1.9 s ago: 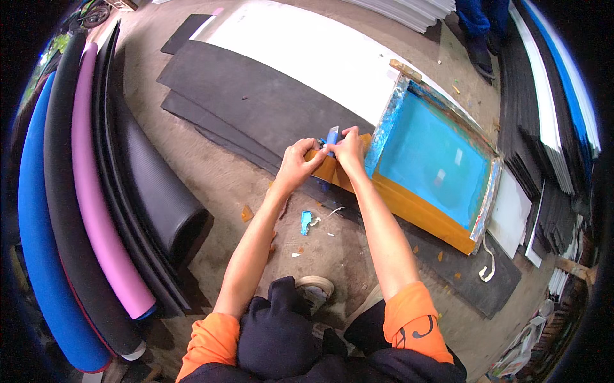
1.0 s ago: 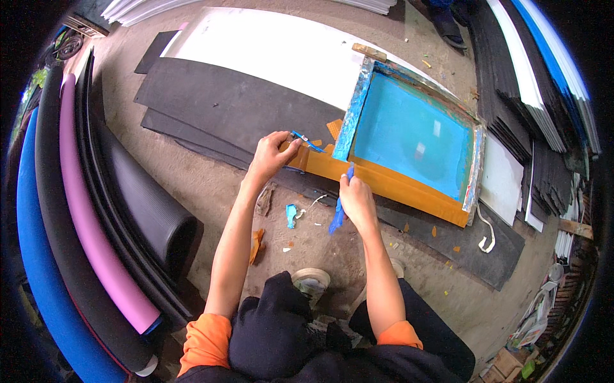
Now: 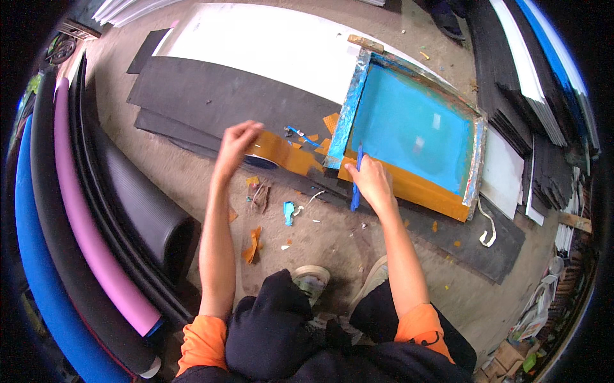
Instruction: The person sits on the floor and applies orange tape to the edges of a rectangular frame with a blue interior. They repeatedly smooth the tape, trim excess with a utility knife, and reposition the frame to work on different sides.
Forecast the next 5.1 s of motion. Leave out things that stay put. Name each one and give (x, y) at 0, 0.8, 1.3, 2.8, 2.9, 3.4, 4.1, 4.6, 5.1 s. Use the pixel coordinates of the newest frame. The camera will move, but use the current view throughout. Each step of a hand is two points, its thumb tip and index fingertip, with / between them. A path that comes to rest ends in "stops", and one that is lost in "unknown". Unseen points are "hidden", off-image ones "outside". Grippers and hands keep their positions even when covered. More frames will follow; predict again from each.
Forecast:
roll of orange tape: (263, 151) (264, 122) stops
blue utility knife: (357, 178) (291, 133) stops
long strip of orange tape: (408, 190) (393, 182) (400, 184) (407, 181) (412, 182) (406, 181) (400, 186) (397, 185) (406, 190)
left hand: (259, 121)/(258, 137) (314, 174)/(306, 168) (324, 159)/(321, 161) (328, 148)/(321, 158) (335, 146)/(327, 156) (328, 149)/(322, 158) (328, 161)/(312, 161) (310, 165)/(298, 164) (382, 199)/(398, 172)
right hand: (348, 164)/(363, 168) (406, 169)/(402, 160) (453, 208)/(450, 211) (465, 201)/(464, 204) (470, 202)/(470, 205) (465, 201)/(465, 207) (452, 212)/(453, 216) (455, 216)/(456, 220) (399, 198)/(401, 175)

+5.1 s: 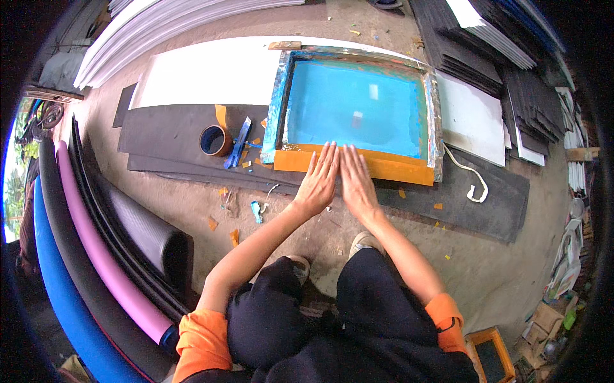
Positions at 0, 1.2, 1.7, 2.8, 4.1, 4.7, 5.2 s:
left hand: (331, 179)/(337, 149) (291, 184)/(284, 154) (270, 171)/(272, 172) (279, 168)/(277, 170) (332, 176)/(327, 160) (307, 170)/(303, 154) (286, 170)/(293, 151)
right hand: (349, 174)/(343, 151) (405, 186)/(419, 166) (428, 188)/(423, 188) (426, 184)/(425, 186) (340, 178)/(350, 161) (396, 182)/(406, 166) (416, 186)/(416, 163)

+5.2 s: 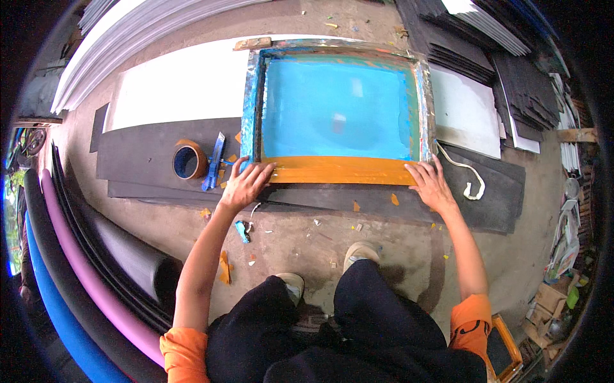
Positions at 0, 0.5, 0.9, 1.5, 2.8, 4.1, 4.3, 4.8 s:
wooden frame with blue screen: (338, 109) (338, 109) (338, 109) (338, 109) (338, 112) (336, 110) (336, 109) (310, 63)
long strip of orange tape: (339, 170) (339, 170) (339, 170) (339, 170) (339, 170) (339, 170) (339, 166) (280, 59)
left hand: (268, 184)/(273, 164) (270, 183)/(271, 166) (269, 181)/(271, 166) (330, 179)/(331, 167) (389, 170)/(411, 164) (282, 183)/(278, 164) (280, 179)/(274, 159) (251, 87)/(224, 103)
right hand: (409, 188)/(408, 164) (314, 186)/(323, 162) (322, 186)/(329, 165) (410, 162)/(410, 153) (420, 165)/(429, 150) (389, 188)/(401, 165) (393, 183)/(404, 162) (395, 89)/(414, 89)

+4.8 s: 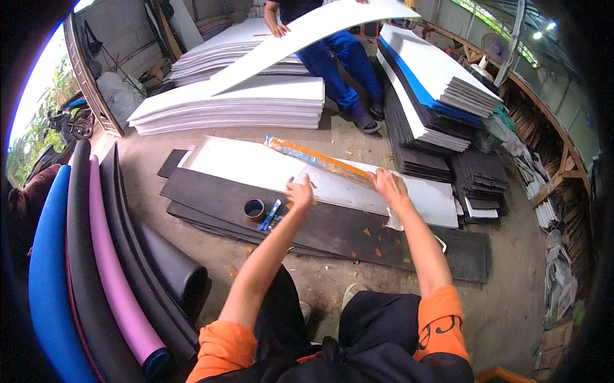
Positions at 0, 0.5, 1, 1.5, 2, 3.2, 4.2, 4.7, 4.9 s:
wooden frame with blue screen: (334, 169) (320, 182) (327, 181) (340, 183) (344, 212) (339, 204) stops
roll of orange tape: (254, 210) (254, 210) (254, 210) (254, 210) (254, 210) (254, 210) (252, 211) (279, 190) (293, 186)
long strip of orange tape: (326, 161) (294, 172) (299, 175) (288, 177) (303, 204) (303, 197) stops
left hand: (308, 173)/(288, 180) (334, 183)/(306, 186) (321, 183)/(301, 179) (286, 185)/(291, 178) (305, 220)/(296, 207) (297, 245)/(303, 233) (256, 225)/(257, 219) (277, 209)/(285, 200) (287, 207)/(297, 198)
right hand: (369, 176)/(379, 177) (344, 197)/(354, 199) (353, 198)/(355, 185) (393, 202)/(403, 201) (386, 221)/(396, 222) (368, 229)/(367, 222) (299, 226)/(298, 224) (302, 197)/(296, 170) (322, 192)/(321, 185)

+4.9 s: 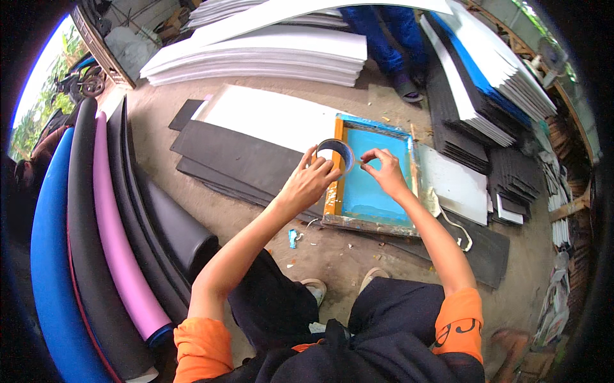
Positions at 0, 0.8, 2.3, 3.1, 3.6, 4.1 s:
roll of orange tape: (334, 158) (368, 209) (312, 217) stops
shorter strip of orange tape: hidden (398, 202) (368, 228) (366, 234) (368, 233) (371, 230)
left hand: (323, 181)/(336, 172) (376, 204)/(365, 204) (325, 216)/(310, 211) (315, 219)/(305, 217) (322, 218)/(308, 216) (321, 218)/(308, 216)
right hand: (364, 168)/(364, 159) (417, 200)/(418, 198) (412, 232)/(427, 231) (411, 237)/(431, 239) (416, 237)/(431, 240) (324, 240)/(332, 218)

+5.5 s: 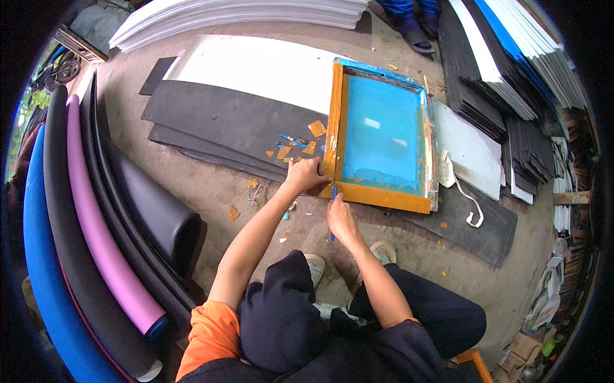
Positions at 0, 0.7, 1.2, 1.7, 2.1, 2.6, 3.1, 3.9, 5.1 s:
roll of orange tape: (311, 182) (304, 184) (273, 157) (277, 140) stops
blue utility knife: (334, 206) (346, 172) (330, 164) (296, 147) stops
left hand: (331, 180)/(316, 168) (324, 179)/(307, 183) (274, 164)/(267, 157) (282, 156)/(283, 141) (329, 181)/(332, 169) (335, 185)/(335, 177) (332, 190)/(331, 183) (330, 177)/(329, 175) (332, 179)/(331, 177)
right hand: (330, 201)/(339, 200) (337, 182)/(350, 179) (323, 159)/(327, 155) (319, 161)/(318, 149) (433, 197)/(431, 188) (422, 201)/(426, 197) (431, 205)/(433, 202) (423, 191)/(424, 190) (421, 194)/(420, 190)

